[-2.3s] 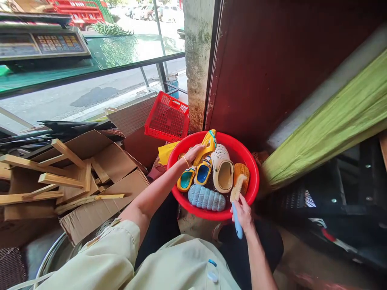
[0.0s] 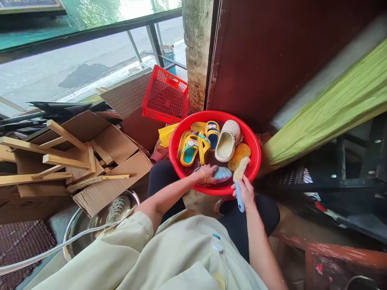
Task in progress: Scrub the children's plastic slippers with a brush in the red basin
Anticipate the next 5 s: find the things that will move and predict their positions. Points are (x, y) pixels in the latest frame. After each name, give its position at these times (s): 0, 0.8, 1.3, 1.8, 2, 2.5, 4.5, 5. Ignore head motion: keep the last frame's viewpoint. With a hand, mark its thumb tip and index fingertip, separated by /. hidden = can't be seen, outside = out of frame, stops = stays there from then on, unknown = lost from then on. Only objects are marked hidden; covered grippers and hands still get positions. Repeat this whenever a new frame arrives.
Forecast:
scrub brush with blue handle: (239, 183) (209, 175) (210, 173) (210, 173) (228, 176) (229, 170) (209, 163) (222, 169)
light blue cartoon slipper: (220, 174) (200, 145) (201, 151) (201, 151) (198, 151) (201, 159) (200, 140) (203, 129)
left hand: (216, 185)/(218, 167) (199, 146)/(208, 151) (198, 146)/(210, 149) (196, 144)/(208, 149) (193, 145)/(207, 149) (197, 151)/(208, 155) (198, 140)/(205, 143) (205, 139)/(199, 125)
right hand: (238, 179)/(237, 175) (210, 181)/(208, 170) (213, 185)/(209, 172) (217, 183)/(210, 174) (229, 187)/(225, 178) (227, 173)/(226, 163) (205, 153)/(201, 150) (224, 179)/(220, 167)

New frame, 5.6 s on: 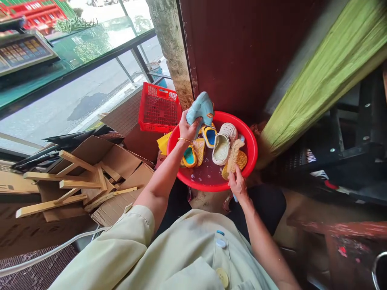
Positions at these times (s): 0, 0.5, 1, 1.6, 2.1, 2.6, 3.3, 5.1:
scrub brush with blue handle: (233, 168) (236, 170) (243, 168) (242, 168) (217, 161) (207, 163) (212, 178) (231, 173)
light blue cartoon slipper: (201, 110) (195, 136) (197, 141) stops
yellow slipper with green cartoon decoration: (238, 163) (238, 163) (238, 163) (231, 157) (202, 152) (201, 154) (202, 155) hidden
left hand: (200, 117)/(193, 111) (194, 131)/(194, 136) (236, 175)/(234, 165) (229, 168)/(226, 159) (201, 156)/(203, 151) (193, 153)/(201, 154) (197, 155)/(204, 157) unknown
right hand: (230, 173)/(233, 163) (234, 171)/(238, 163) (240, 170)/(244, 164) (239, 169)/(244, 162) (217, 170)/(217, 159) (209, 171)/(205, 160) (205, 173)/(205, 167) (228, 174)/(230, 165)

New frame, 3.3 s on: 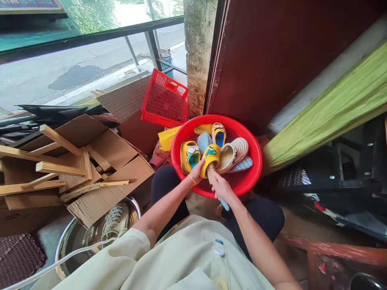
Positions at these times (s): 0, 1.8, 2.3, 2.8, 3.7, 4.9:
scrub brush with blue handle: (216, 184) (237, 183) (238, 183) (238, 185) (239, 183) (248, 181)
yellow slipper with green cartoon decoration: (210, 160) hidden (226, 120) (208, 145) (205, 139) (193, 139)
right hand: (211, 178)/(210, 172) (235, 184)/(235, 174) (235, 184)/(236, 175) (236, 184)/(237, 175) (237, 183)/(238, 175) (247, 180)/(245, 172)

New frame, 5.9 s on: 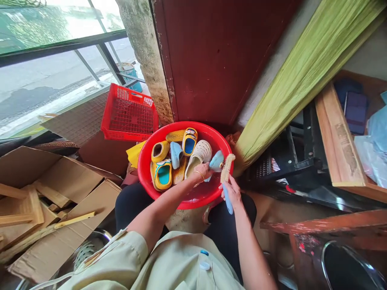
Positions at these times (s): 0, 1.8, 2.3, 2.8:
scrub brush with blue handle: (226, 182) (188, 186) (198, 179) (202, 174)
light blue cartoon slipper: (216, 162) (155, 158) (155, 160) (152, 167)
left hand: (212, 172)/(210, 169) (174, 159)/(177, 158) (176, 169)/(176, 154) (177, 175)/(176, 157)
right hand: (224, 180)/(226, 173) (178, 182)/(176, 182) (196, 183)/(196, 171) (196, 174)/(198, 165)

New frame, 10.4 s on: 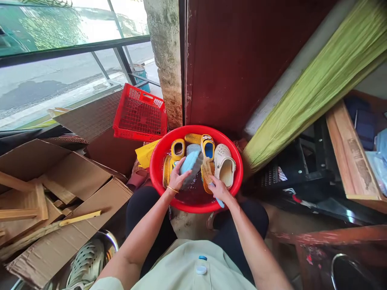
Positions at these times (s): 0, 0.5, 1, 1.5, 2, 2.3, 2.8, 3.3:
scrub brush with blue handle: hidden (202, 186) (210, 189) (203, 177) (216, 185) (203, 205) (205, 190) (216, 169)
light blue cartoon slipper: (191, 164) (188, 168) (196, 176) (190, 169) (184, 173) (183, 168) (186, 158) (189, 147)
left hand: (192, 173)/(186, 160) (181, 164)/(183, 161) (187, 167)/(198, 172) (196, 175)/(187, 159) (175, 161)/(187, 162) (172, 159)/(188, 160) unknown

